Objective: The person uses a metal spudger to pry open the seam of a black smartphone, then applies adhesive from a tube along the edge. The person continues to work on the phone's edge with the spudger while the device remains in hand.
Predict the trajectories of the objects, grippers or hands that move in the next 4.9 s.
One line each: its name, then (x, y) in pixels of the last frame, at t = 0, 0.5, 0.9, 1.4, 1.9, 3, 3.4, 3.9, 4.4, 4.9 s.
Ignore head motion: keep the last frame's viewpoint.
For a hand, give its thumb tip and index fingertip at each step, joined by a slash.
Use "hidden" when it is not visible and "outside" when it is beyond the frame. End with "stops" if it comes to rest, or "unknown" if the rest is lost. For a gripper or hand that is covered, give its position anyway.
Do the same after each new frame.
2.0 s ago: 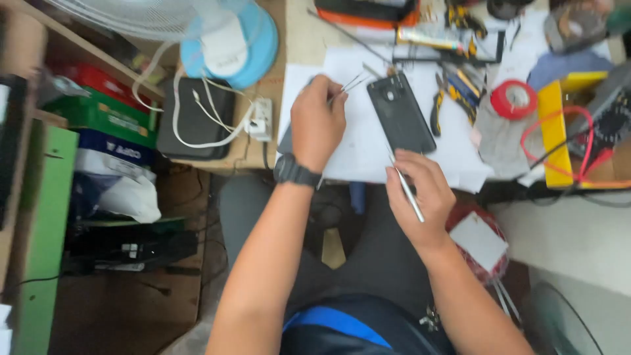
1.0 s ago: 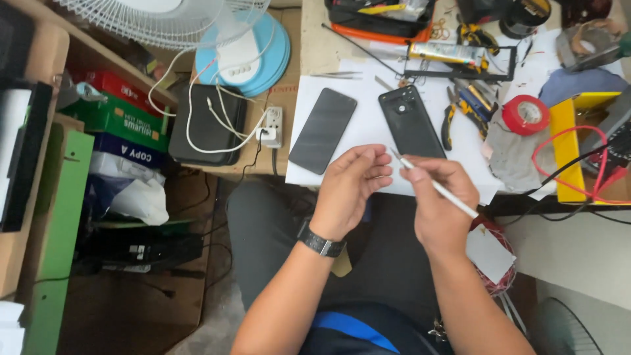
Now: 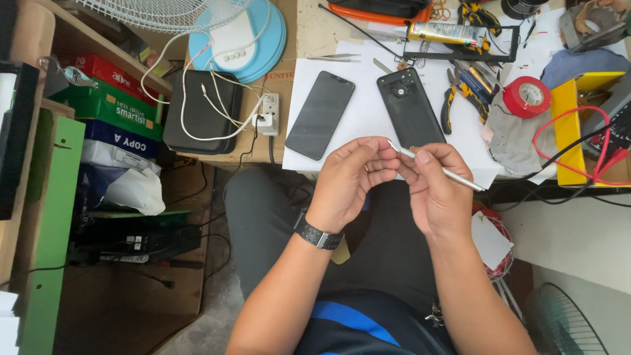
silver craft knife: (439, 168) (441, 170) (444, 171) (439, 177) (430, 175) (426, 177) (457, 169) (468, 144) (460, 123) hidden
left hand: (373, 142)/(388, 144) (371, 142)/(383, 146) (372, 143)/(379, 153) (357, 149)/(362, 159) (366, 152)/(374, 155) (365, 153)/(371, 151) (367, 155)/(371, 150) (365, 155)/(369, 148) (359, 151)/(363, 143) (350, 149)/(354, 142)
right hand: (421, 153)/(421, 152) (424, 155)/(424, 155) (426, 156)/(426, 156) (418, 160)/(418, 160) (409, 158)/(409, 157) (407, 161)/(406, 159) (446, 148)/(441, 147) (459, 143)/(458, 135) (456, 148)/(455, 136) (388, 100)/(383, 91)

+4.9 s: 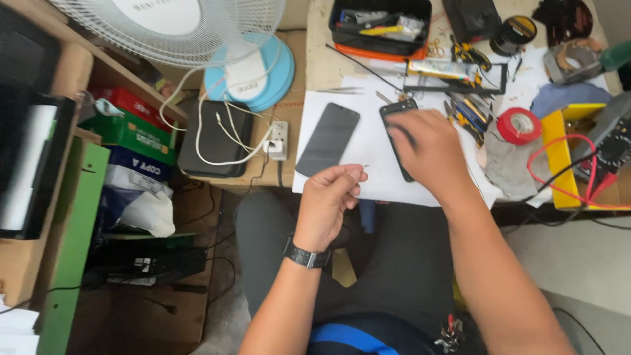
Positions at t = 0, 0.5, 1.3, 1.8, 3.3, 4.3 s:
metal tweezers: (338, 91) (336, 84) (411, 162) (411, 163) (411, 175) (413, 172)
left hand: (358, 174)/(361, 167) (346, 171)/(349, 165) (368, 176)/(371, 171) (371, 176)/(373, 169) (372, 179)/(376, 173) (376, 176)/(378, 169)
right hand: (392, 128)/(387, 120) (354, 91)/(347, 86) (394, 168)/(397, 160) (394, 168)/(397, 159) (394, 176)/(396, 170) (395, 173)/(396, 168)

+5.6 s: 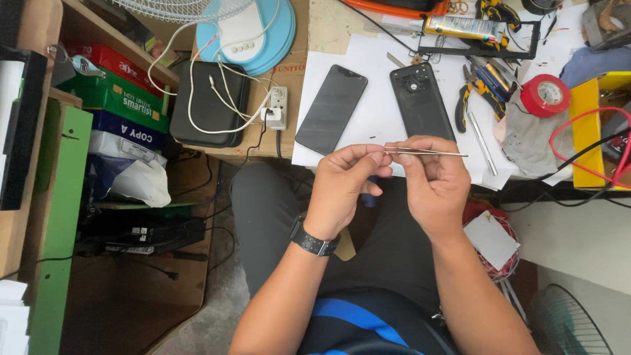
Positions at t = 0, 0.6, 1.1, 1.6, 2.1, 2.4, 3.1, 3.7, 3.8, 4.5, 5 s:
metal tweezers: (427, 152) (430, 152) (431, 157) (429, 154) (429, 155) (429, 155) (438, 146) stops
right hand: (408, 153)/(412, 145) (409, 152)/(414, 146) (412, 155)/(416, 148) (409, 154)/(413, 148) (408, 154)/(412, 147) (409, 153)/(413, 147) (418, 149)/(425, 142) stops

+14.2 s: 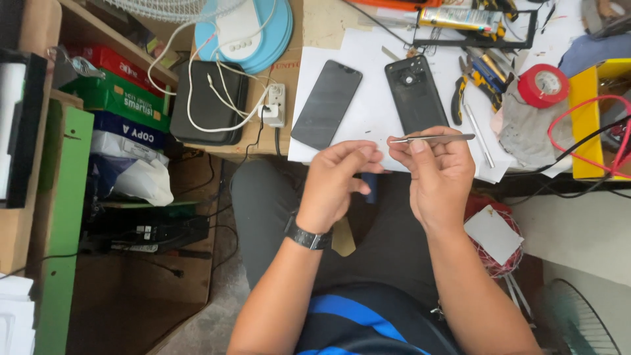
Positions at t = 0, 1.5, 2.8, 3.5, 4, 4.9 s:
metal tweezers: (434, 138) (443, 138) (419, 168) (416, 158) (408, 167) (406, 163)
black smartphone with glass screen: (326, 105) (357, 126) (367, 162) (364, 158) stops
left hand: (369, 150)/(374, 147) (345, 145)/(358, 123) (370, 187)/(370, 131) (375, 179)/(356, 128) (372, 179)/(362, 127) (373, 177)/(352, 126)
right hand: (417, 141)/(422, 133) (422, 143)/(427, 130) (393, 166)/(394, 162) (395, 159)/(404, 152) (378, 164)/(389, 159) (381, 158)/(391, 154)

